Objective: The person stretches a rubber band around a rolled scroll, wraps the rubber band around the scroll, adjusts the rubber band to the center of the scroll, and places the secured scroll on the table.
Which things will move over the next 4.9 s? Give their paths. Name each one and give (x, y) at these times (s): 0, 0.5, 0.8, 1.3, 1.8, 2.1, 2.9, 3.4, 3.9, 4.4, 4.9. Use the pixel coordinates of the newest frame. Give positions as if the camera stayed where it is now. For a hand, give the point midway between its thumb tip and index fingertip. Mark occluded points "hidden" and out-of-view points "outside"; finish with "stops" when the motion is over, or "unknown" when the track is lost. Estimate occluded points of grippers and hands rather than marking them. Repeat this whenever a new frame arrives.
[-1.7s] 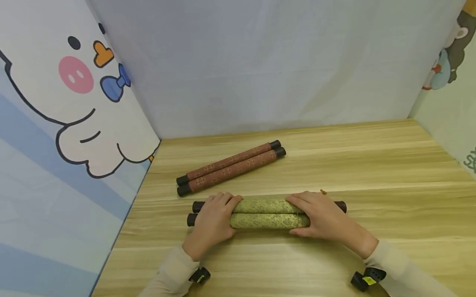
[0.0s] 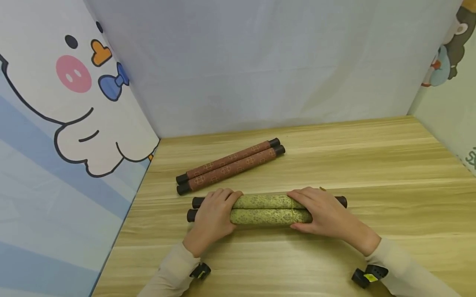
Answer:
green patterned scroll: (267, 209) (264, 208) (269, 212) (269, 209) (271, 212) (270, 210) (273, 210) (277, 212) (273, 210) (274, 212) (267, 209)
thin yellow rubber band: (292, 210) (289, 210) (291, 212) (289, 211) (287, 213) (285, 211) (283, 212) (283, 214) (280, 211) (279, 214) (270, 210)
right hand: (283, 206) (280, 205) (276, 208) (282, 206) (273, 208) (277, 208) (274, 207) (270, 208) (273, 207) (268, 209) (283, 205)

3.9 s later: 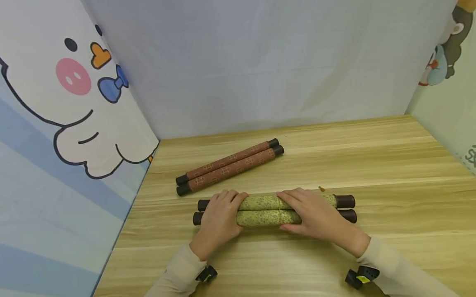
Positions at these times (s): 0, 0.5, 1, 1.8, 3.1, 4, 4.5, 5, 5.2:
green patterned scroll: (273, 210) (272, 213) (266, 210) (260, 207) (255, 201) (253, 195) (253, 198) stops
thin yellow rubber band: (280, 211) (278, 214) (270, 210) (263, 207) (259, 204) stops
right hand: (273, 207) (268, 209) (282, 205) (295, 200) (288, 199) (288, 198) (289, 196) (321, 179) (316, 185)

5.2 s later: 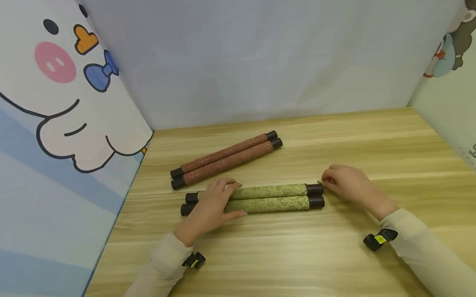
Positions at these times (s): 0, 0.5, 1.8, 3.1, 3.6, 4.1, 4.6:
thin yellow rubber band: (320, 182) (324, 174) (274, 214) (274, 210) (274, 214) stops
left hand: (240, 196) (245, 197) (267, 211) (268, 208) (262, 210) stops
right hand: (314, 180) (317, 175) (273, 212) (270, 207) (276, 210) (269, 210) (269, 211)

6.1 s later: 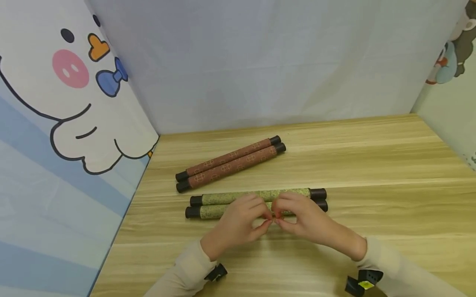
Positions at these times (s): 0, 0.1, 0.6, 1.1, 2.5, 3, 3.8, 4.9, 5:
thin yellow rubber band: (273, 217) (274, 218) (271, 217) (281, 222) (285, 224) (276, 215) (272, 228) (281, 232) (281, 230)
left hand: (266, 216) (265, 217) (256, 212) (268, 227) (279, 238) (277, 240) (265, 220) (276, 240) (276, 241)
right hand: (271, 216) (271, 216) (276, 221) (275, 206) (271, 211) (271, 214) (273, 249) (277, 234) (278, 232)

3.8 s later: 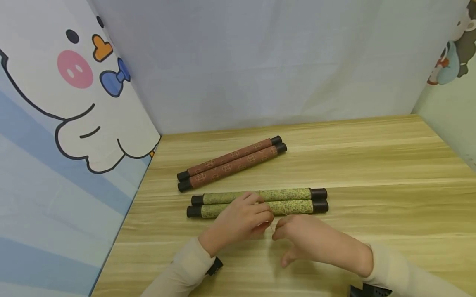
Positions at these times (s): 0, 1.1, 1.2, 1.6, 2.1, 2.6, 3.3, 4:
thin yellow rubber band: (273, 227) (281, 231) (282, 229) (286, 222) (289, 223) (289, 223) (292, 227) (295, 222)
left hand: (266, 219) (276, 239) (277, 240) (271, 239) (260, 220) (256, 209) (238, 166) (229, 164)
right hand: (273, 247) (277, 233) (278, 231) (284, 220) (283, 222) (285, 226) (285, 227) (289, 224)

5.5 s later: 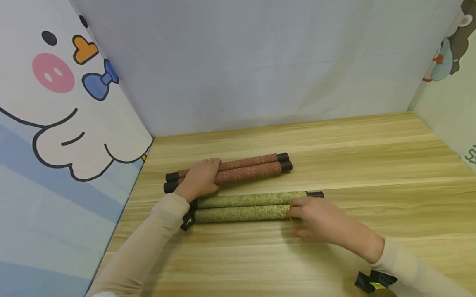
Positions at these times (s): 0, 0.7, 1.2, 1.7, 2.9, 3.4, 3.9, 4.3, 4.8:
red-brown patterned scroll: (229, 172) (230, 172) (231, 173) (234, 179) (251, 200) stops
thin yellow rubber band: (292, 222) (294, 220) (294, 214) (313, 188) (312, 199) (313, 199) (312, 203) stops
left hand: (219, 174) (219, 174) (221, 174) (221, 179) (231, 193) (231, 196) stops
right hand: (284, 221) (284, 220) (283, 213) (293, 188) (305, 178) (313, 176) (310, 187) (309, 189) (306, 200)

